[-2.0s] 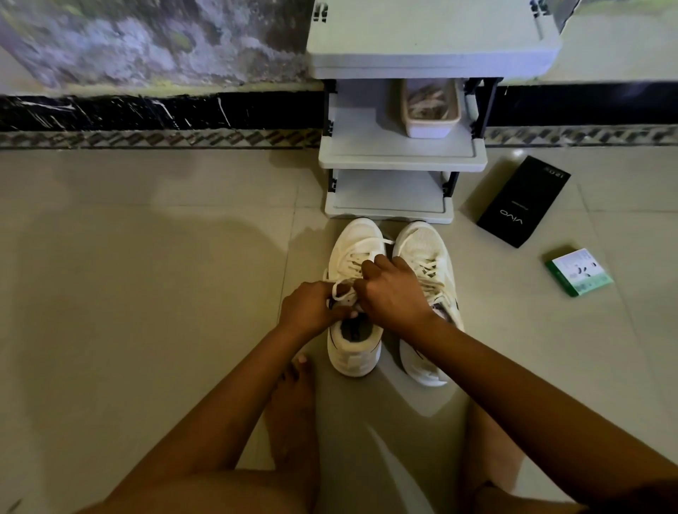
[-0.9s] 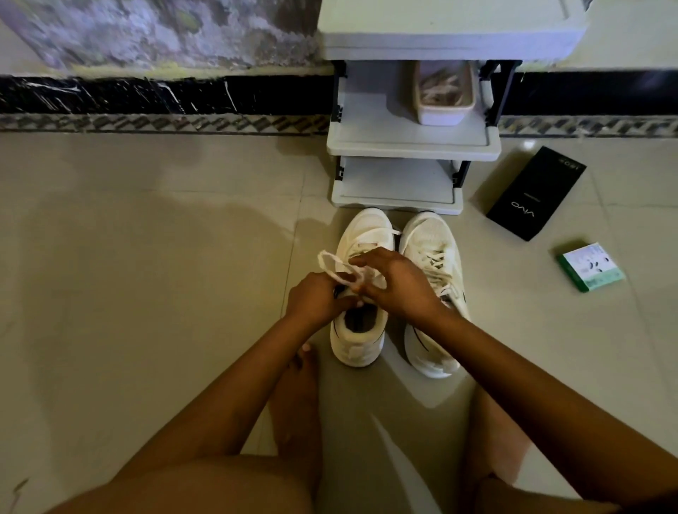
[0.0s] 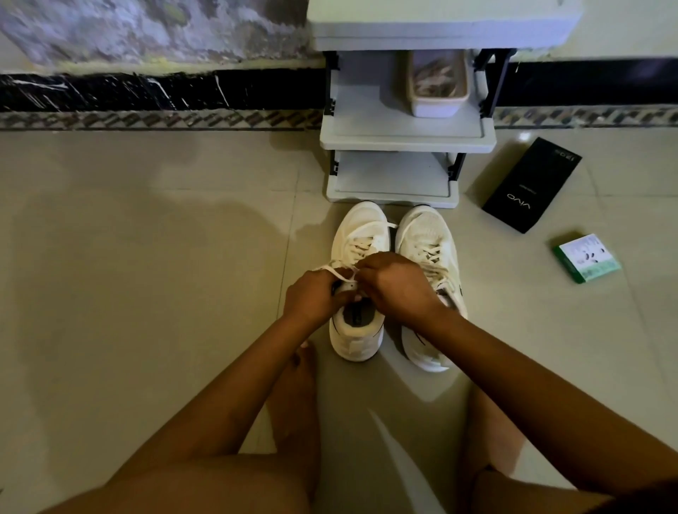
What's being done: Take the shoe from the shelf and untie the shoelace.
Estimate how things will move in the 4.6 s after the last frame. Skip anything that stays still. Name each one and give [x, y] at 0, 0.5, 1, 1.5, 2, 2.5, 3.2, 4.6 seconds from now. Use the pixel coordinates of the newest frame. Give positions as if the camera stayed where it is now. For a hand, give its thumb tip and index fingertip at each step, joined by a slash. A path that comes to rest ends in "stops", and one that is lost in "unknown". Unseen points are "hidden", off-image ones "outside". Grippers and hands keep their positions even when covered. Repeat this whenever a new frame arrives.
white shoelace: [343, 268] [340, 268] [349, 263] [352, 263] [339, 234] [349, 260] [360, 253] [365, 254]
left hand: [362, 288]/[355, 268] [361, 284]/[353, 269] [362, 285]/[355, 267] [363, 287]/[353, 266] [364, 288]/[354, 263] [333, 277]/[339, 277] [349, 276]/[355, 247] [360, 266]/[365, 252]
right hand: [366, 298]/[362, 289] [362, 284]/[349, 258] [356, 269]/[352, 267] [362, 271]/[359, 265] [375, 246]/[392, 202] [376, 268]/[382, 235] [368, 278]/[375, 246] [366, 290]/[377, 264]

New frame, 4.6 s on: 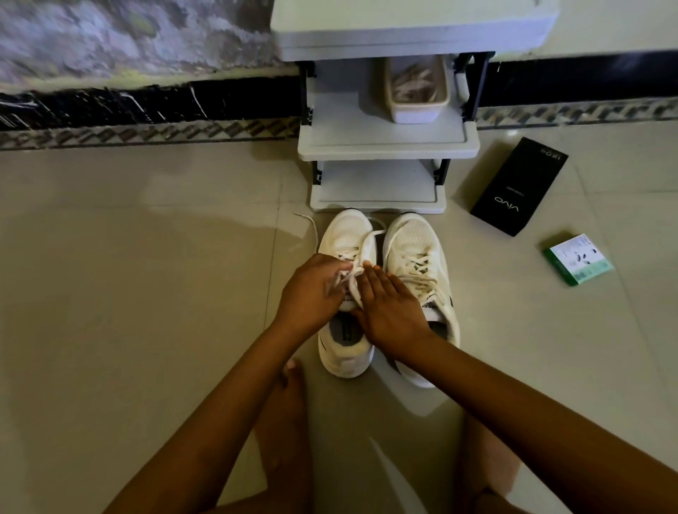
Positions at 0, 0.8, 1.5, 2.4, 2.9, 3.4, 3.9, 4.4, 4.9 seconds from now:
white shoelace: [350, 269] [361, 278] [363, 272] [365, 278] [368, 277] [372, 270] [373, 278] [367, 283] [371, 290]
left hand: [345, 281]/[350, 266] [345, 282]/[345, 278] [359, 275]/[360, 275] [346, 292]/[350, 275] [359, 286]/[362, 278] [360, 278]/[361, 278] [353, 283]/[357, 279] [340, 293]/[334, 280] [347, 292]/[355, 286]
right hand: [353, 306]/[364, 276] [356, 319]/[370, 297] [356, 313]/[366, 284] [357, 320]/[369, 293] [359, 318]/[369, 294] [359, 322]/[369, 289] [358, 318]/[367, 291] [356, 315]/[366, 284] [354, 308]/[362, 286]

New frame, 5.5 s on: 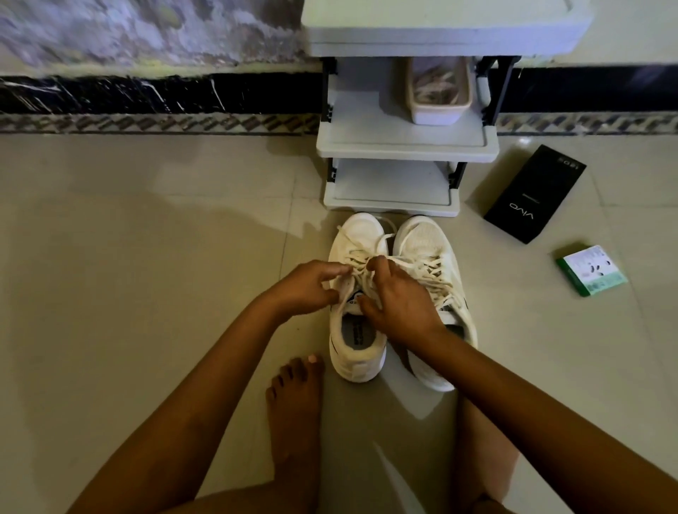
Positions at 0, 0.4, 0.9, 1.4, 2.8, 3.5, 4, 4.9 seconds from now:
white shoelace: [362, 266] [356, 262] [378, 253] [352, 248] [346, 268] [343, 267] [337, 265] [346, 265]
left hand: [343, 298]/[352, 264] [358, 313]/[357, 274] [353, 312]/[344, 279] [355, 313]/[350, 288] [358, 315]/[348, 291] [361, 314]/[354, 282] stops
right hand: [360, 294]/[368, 265] [358, 296]/[359, 269] [301, 265]/[305, 266] [348, 302]/[357, 283] [340, 282]/[344, 267] [359, 295]/[358, 264] [345, 273]/[343, 270] [366, 293]/[363, 273]

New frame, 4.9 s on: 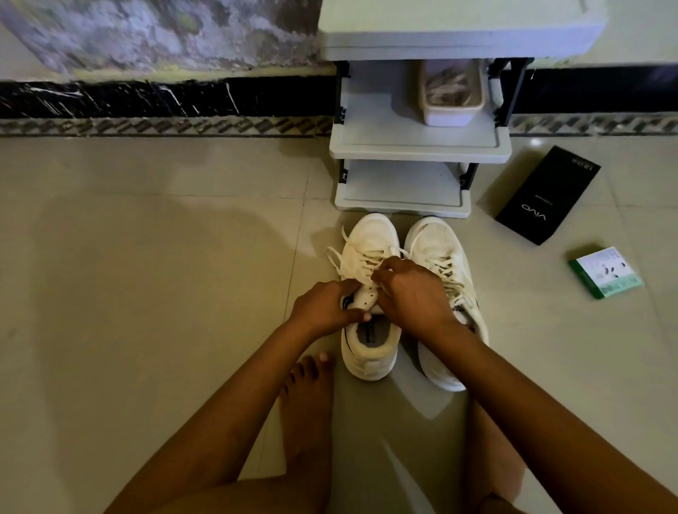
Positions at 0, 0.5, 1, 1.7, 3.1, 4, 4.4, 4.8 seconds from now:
white shoelace: [358, 264] [357, 263] [358, 260] [368, 257] [367, 260] [372, 263] [365, 262] [363, 264]
left hand: [372, 312]/[364, 280] [371, 312]/[363, 283] [372, 311]/[362, 279] [369, 301]/[356, 276] [366, 278]/[365, 264] [371, 268]/[369, 267] [361, 269]/[356, 265] [363, 278]/[363, 262]
right hand: [377, 292]/[374, 272] [362, 278]/[363, 271] [374, 281]/[371, 275] [378, 302]/[383, 269] [372, 307]/[381, 265] [368, 305]/[380, 266] stops

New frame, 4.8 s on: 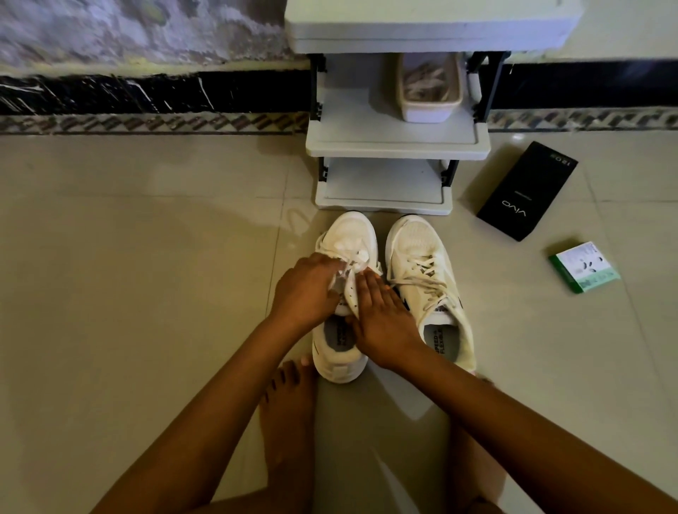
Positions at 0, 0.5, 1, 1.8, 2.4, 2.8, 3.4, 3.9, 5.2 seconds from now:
white shoelace: [343, 265] [343, 268] [347, 262] [356, 258] [359, 260] [348, 262] [340, 245] [345, 256] [336, 262]
left hand: [344, 280]/[343, 263] [347, 285]/[346, 261] [339, 279]/[342, 282] [347, 253]/[354, 258] [354, 265]/[354, 260] [340, 277]/[338, 273] [335, 221]/[341, 203] [342, 312]/[337, 266] [345, 316]/[337, 276]
right hand: [348, 309]/[360, 266] [347, 309]/[361, 266] [346, 308]/[359, 265] [345, 309]/[360, 267] [347, 310]/[359, 267] [347, 308]/[358, 265] [345, 310]/[358, 264] [339, 291]/[341, 262] [333, 267]/[330, 259]

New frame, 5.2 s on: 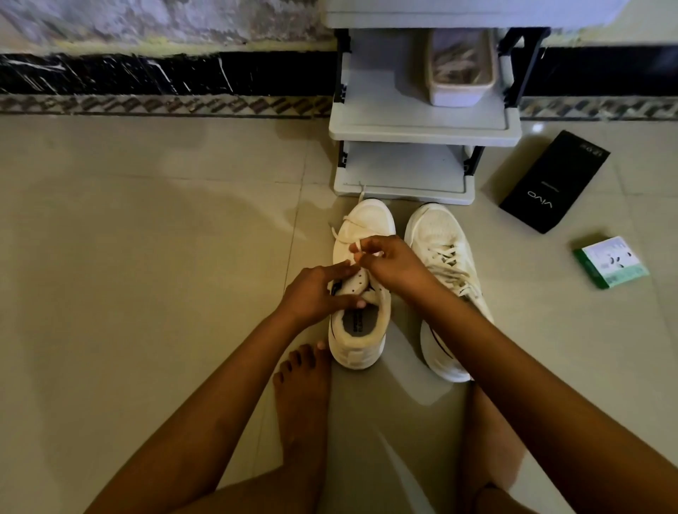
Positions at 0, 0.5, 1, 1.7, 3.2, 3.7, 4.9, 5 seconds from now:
white shoelace: [357, 248] [358, 245] [350, 252] [356, 249] [345, 252] [348, 250] [371, 231] [372, 230]
left hand: [363, 303]/[355, 263] [363, 301]/[355, 261] [369, 303]/[357, 265] [366, 302]/[358, 266] [369, 297]/[359, 261] [371, 298]/[361, 262] [371, 261]/[365, 239] [377, 260]/[363, 242]
right hand: [354, 252]/[350, 244] [358, 252]/[355, 250] [369, 262]/[369, 250] [369, 261]/[371, 252] [356, 244]/[360, 249] [374, 273]/[376, 258] [362, 287]/[389, 260] [363, 289]/[391, 278]

